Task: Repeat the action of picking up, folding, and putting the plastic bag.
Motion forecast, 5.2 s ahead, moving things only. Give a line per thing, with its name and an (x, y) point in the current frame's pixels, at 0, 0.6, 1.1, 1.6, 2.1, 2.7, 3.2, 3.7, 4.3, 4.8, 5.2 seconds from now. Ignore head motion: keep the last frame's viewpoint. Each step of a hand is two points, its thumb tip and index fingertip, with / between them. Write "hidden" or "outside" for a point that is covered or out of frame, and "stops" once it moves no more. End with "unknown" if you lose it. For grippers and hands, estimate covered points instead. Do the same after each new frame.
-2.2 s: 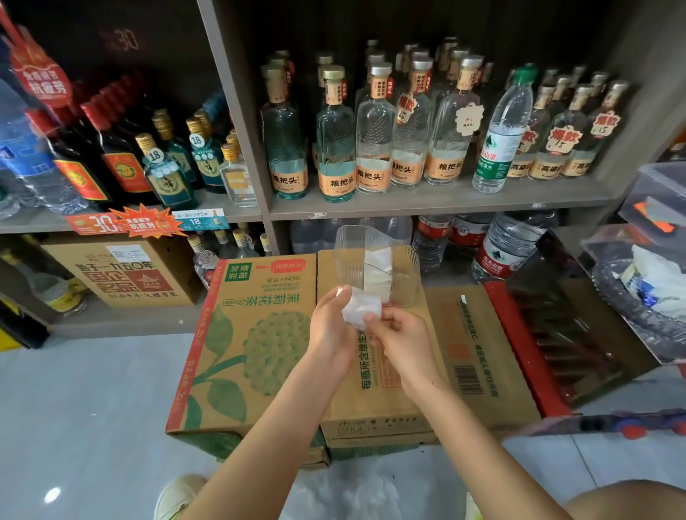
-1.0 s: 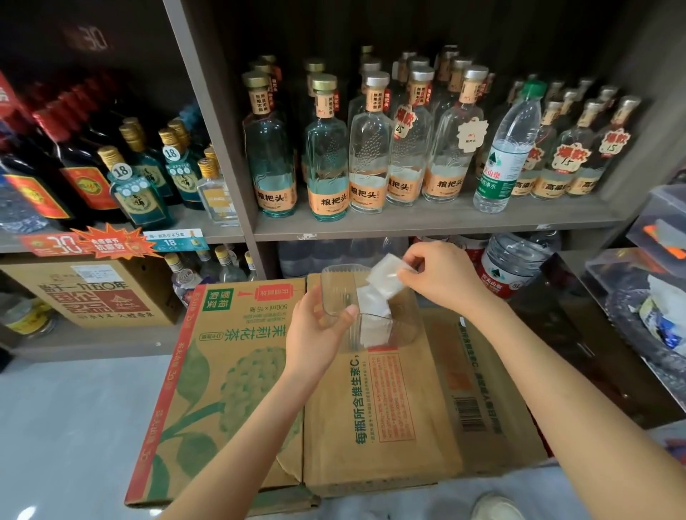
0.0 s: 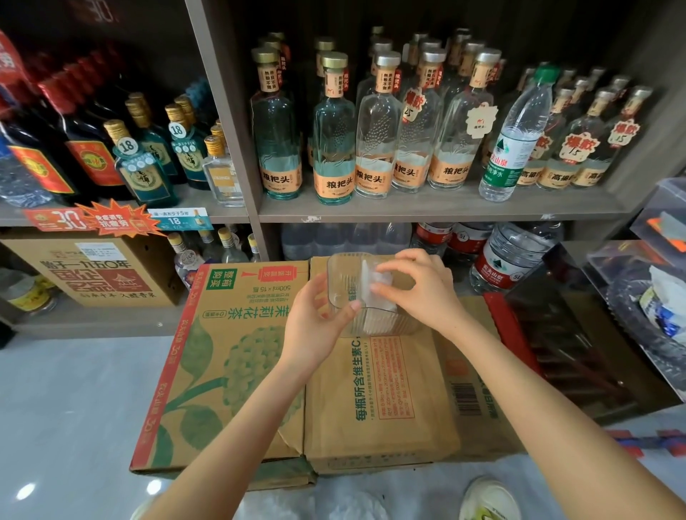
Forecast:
clear plastic container: (371, 295) (371, 301) (365, 303) (366, 303) (366, 302) (365, 302) (377, 288) (379, 281) stops
small folded white plastic bag: (375, 284) (382, 298) (380, 309) (379, 306) (379, 304) (378, 305) (383, 282) (383, 273) stops
left hand: (359, 299)/(326, 268) (358, 317)/(336, 278) (353, 328)/(338, 283) (355, 325)/(338, 281) (364, 319)/(341, 280) (360, 317)/(337, 279) (357, 280)/(331, 253) (234, 392)/(223, 367) (218, 409)/(210, 381) (224, 415)/(213, 380) (279, 492)/(261, 407)
right hand: (369, 282)/(372, 266) (373, 294)/(371, 274) (362, 310)/(366, 293) (359, 319)/(364, 304) (360, 321)/(362, 302) (362, 320)/(368, 297) (409, 304)/(412, 282) (350, 492)/(352, 494) outside outside (329, 504)/(352, 492)

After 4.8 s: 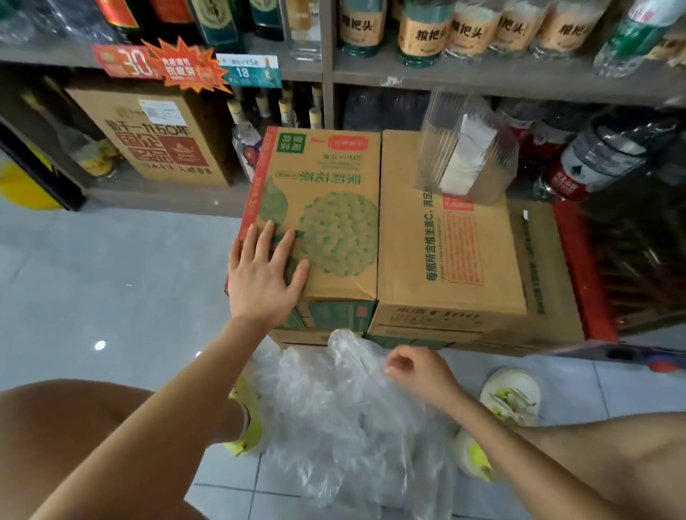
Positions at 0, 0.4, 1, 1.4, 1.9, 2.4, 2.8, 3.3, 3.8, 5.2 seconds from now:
translucent plastic bag: (364, 381) (407, 338) (369, 299) (359, 312) (364, 308) (372, 318) (363, 342) (339, 321) (355, 330) (305, 325)
left hand: (306, 261)/(289, 235) (374, 307)/(352, 243) (336, 279)/(341, 220) (293, 282)/(316, 226) (350, 261)/(364, 253) (329, 282)/(336, 249) (417, 264)/(394, 219) (328, 202)/(315, 222) (353, 238)/(325, 186) (211, 213)/(216, 224)
right hand: (383, 370)/(384, 369) (415, 324)/(441, 314) (401, 248)/(400, 227) (395, 273)/(399, 256) (419, 274)/(444, 273) (413, 261)/(417, 260) (381, 266)/(400, 218) (399, 293)/(401, 279) (396, 251)/(397, 249) (431, 338)/(439, 319)

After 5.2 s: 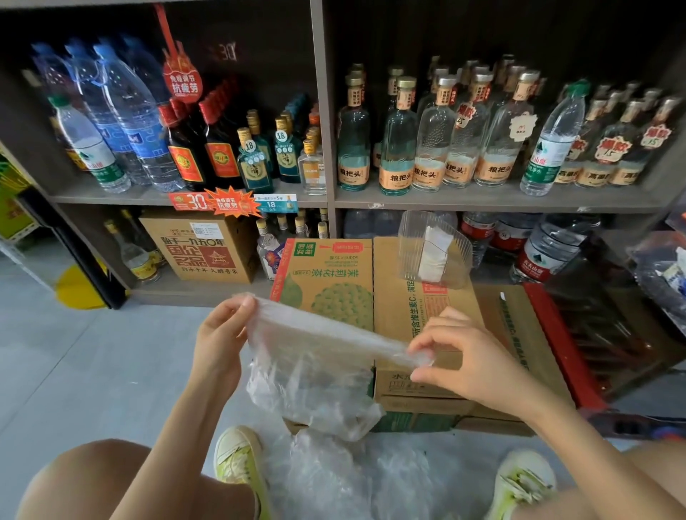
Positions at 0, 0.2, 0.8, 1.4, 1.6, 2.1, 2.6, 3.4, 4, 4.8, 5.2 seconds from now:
translucent plastic bag: (318, 365) (334, 359) (353, 332) (350, 311) (351, 314) (353, 318) (345, 321) (327, 323) (337, 318) (342, 330) (342, 326)
left hand: (253, 298)/(257, 305) (277, 304)/(278, 306) (294, 281)/(295, 286) (298, 325)/(294, 341) (298, 347)/(298, 339) (293, 345)/(283, 342) (298, 342)/(307, 334) (311, 302)/(307, 291) (312, 298)/(305, 279) (315, 365)/(312, 342) (307, 329)/(305, 332)
right hand: (403, 373)/(408, 361) (408, 337)/(433, 352) (422, 272)/(428, 266) (404, 331)/(414, 331) (405, 337)/(412, 343) (428, 337)/(432, 343) (328, 301)/(318, 286) (326, 304)/(330, 282) (356, 322)/(354, 300) (368, 366)/(370, 367) (361, 325)/(357, 329)

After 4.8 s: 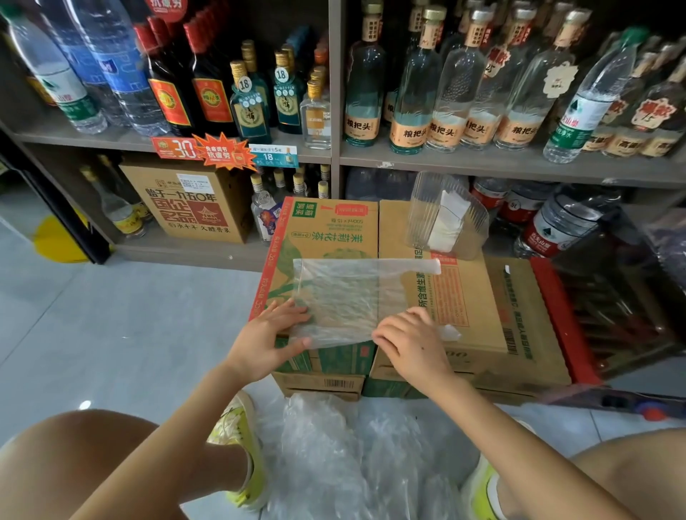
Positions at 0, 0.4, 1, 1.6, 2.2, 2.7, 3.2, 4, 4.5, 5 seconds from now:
translucent plastic bag: (345, 300) (346, 296) (347, 298) (356, 296) (369, 300) (364, 297) (357, 297) (365, 298) (351, 297) (368, 300)
left hand: (317, 338)/(313, 311) (308, 298)/(305, 300) (313, 283)/(314, 273) (338, 299)/(333, 272) (338, 301)/(333, 271) (341, 302)/(332, 272) (317, 287)/(319, 290) (342, 288)/(334, 270) (344, 295)/(337, 267) (345, 298)/(338, 267)
right hand: (371, 339)/(373, 339) (367, 296)/(362, 299) (367, 273)/(360, 276) (374, 265)/(370, 251) (438, 298)/(439, 272) (385, 314)/(378, 314) (389, 287)/(384, 286) (389, 283)/(385, 283) (356, 298)/(354, 273) (396, 309)/(401, 279)

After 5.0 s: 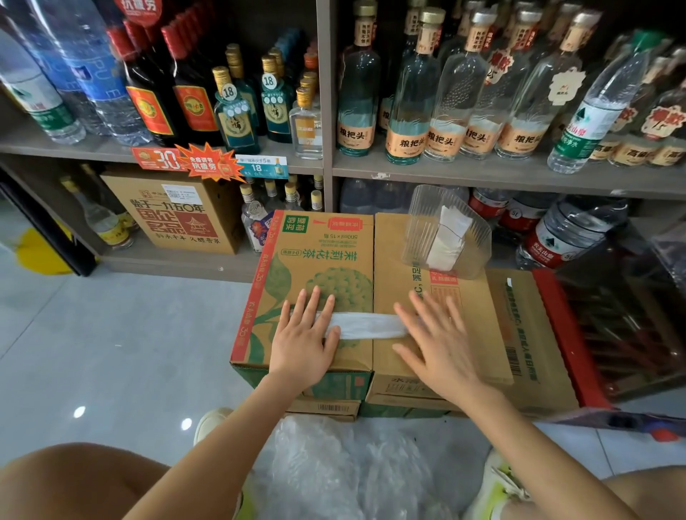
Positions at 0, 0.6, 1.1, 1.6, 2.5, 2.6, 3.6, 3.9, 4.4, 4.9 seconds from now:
translucent plastic bag: (362, 326) (349, 331) (352, 298) (345, 300) (323, 331) (325, 334) (331, 334) (323, 331) (334, 326) (334, 318)
left hand: (336, 326)/(330, 289) (346, 351)/(345, 329) (339, 315)/(340, 314) (343, 330)/(338, 315) (295, 295)/(288, 282) (302, 309)/(309, 298) (322, 343)/(328, 317) (301, 335)/(310, 311) (310, 343)/(307, 320) (317, 340)/(307, 311)
right hand: (392, 337)/(398, 302) (379, 346)/(379, 349) (431, 281)/(403, 282) (353, 311)/(347, 313) (336, 337)/(342, 338) (339, 337)/(343, 339) (344, 338)/(341, 310) (345, 338)/(339, 307) (362, 327)/(372, 332) (358, 313)/(362, 316)

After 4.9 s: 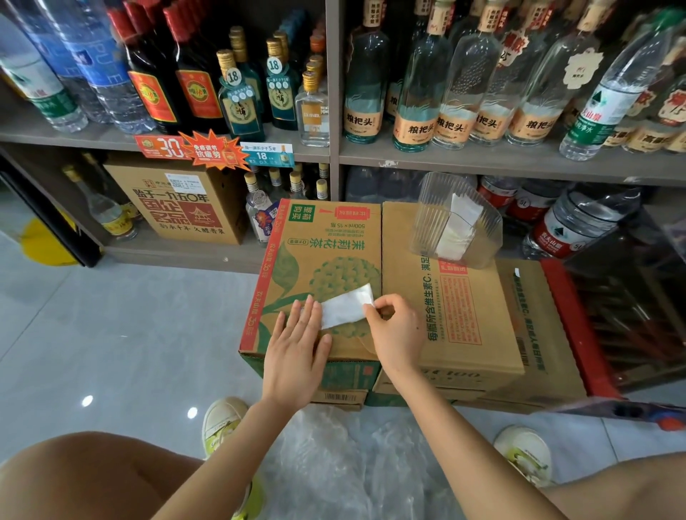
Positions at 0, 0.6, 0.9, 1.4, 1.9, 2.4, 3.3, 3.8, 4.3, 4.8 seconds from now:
clear plastic container: (457, 220) (457, 220) (457, 220) (457, 220) (457, 220) (458, 218) (452, 241) (453, 245) (455, 240) (455, 234)
small folded white plastic bag: (464, 210) (464, 210) (464, 210) (464, 210) (464, 210) (467, 209) (468, 241) (469, 248) (472, 241) (465, 230)
translucent plastic bag: (343, 308) (363, 313) (364, 309) (366, 320) (410, 296) (506, 236) (485, 263) (483, 270) (476, 268) (488, 251)
left hand: (326, 330)/(315, 301) (358, 311)/(355, 300) (352, 305)/(352, 298) (341, 279)/(356, 302) (404, 296)/(395, 258) (435, 198)/(417, 189) (421, 240)/(426, 201) (418, 251)/(424, 210) (418, 243)/(424, 206) (431, 213)/(408, 201)
right hand: (367, 303)/(372, 306) (387, 278)/(393, 269) (364, 305)/(368, 295) (373, 301)/(369, 294) (412, 291)/(409, 281) (512, 237)/(510, 228) (478, 257)/(491, 256) (479, 260)/(487, 254) (458, 274)/(464, 255) (476, 271)/(490, 234)

